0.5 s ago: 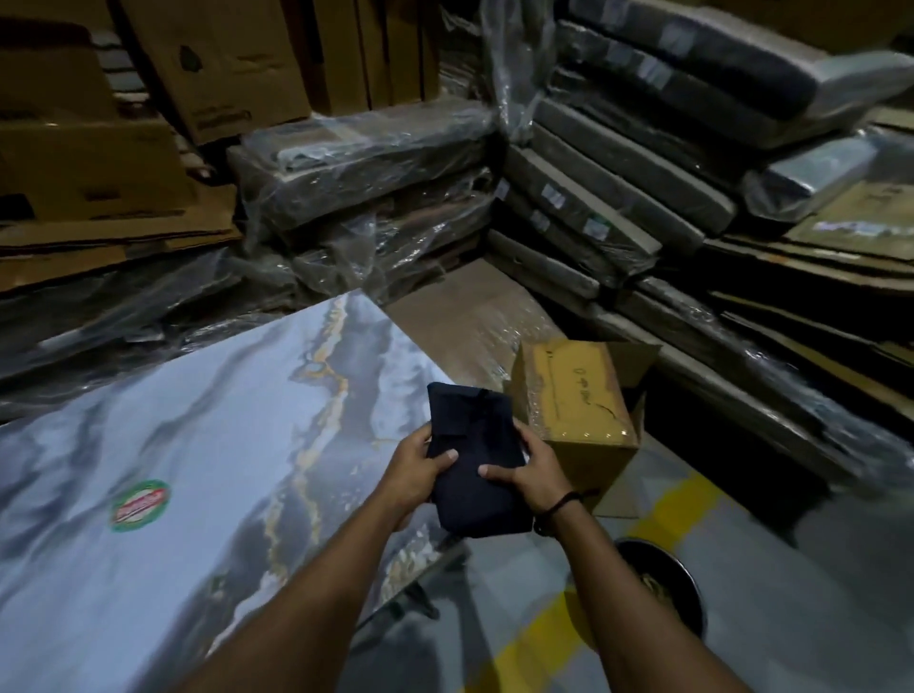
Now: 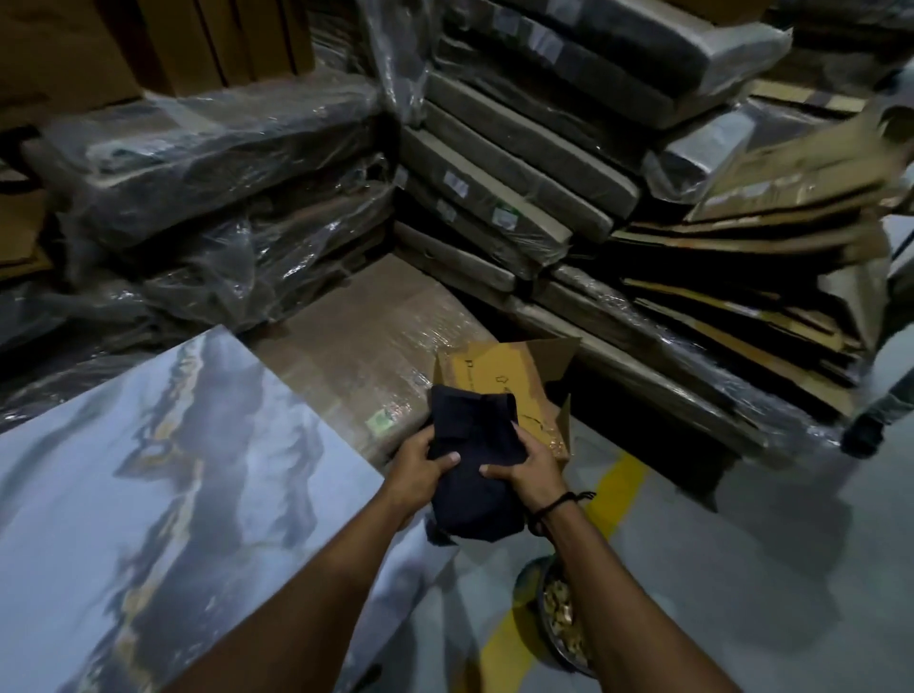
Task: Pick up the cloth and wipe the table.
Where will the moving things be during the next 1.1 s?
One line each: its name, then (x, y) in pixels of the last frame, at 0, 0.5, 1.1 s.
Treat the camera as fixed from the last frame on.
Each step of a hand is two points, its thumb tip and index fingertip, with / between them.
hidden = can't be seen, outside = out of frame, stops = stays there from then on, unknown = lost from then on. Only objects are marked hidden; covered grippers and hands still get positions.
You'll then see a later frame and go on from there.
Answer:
folded dark navy cloth: (476, 462) (502, 406) (491, 422)
left hand: (457, 457)/(462, 429) (473, 405)/(475, 389) (475, 429)/(478, 410)
right hand: (480, 474)/(492, 423) (516, 415)/(517, 379) (498, 427)/(509, 395)

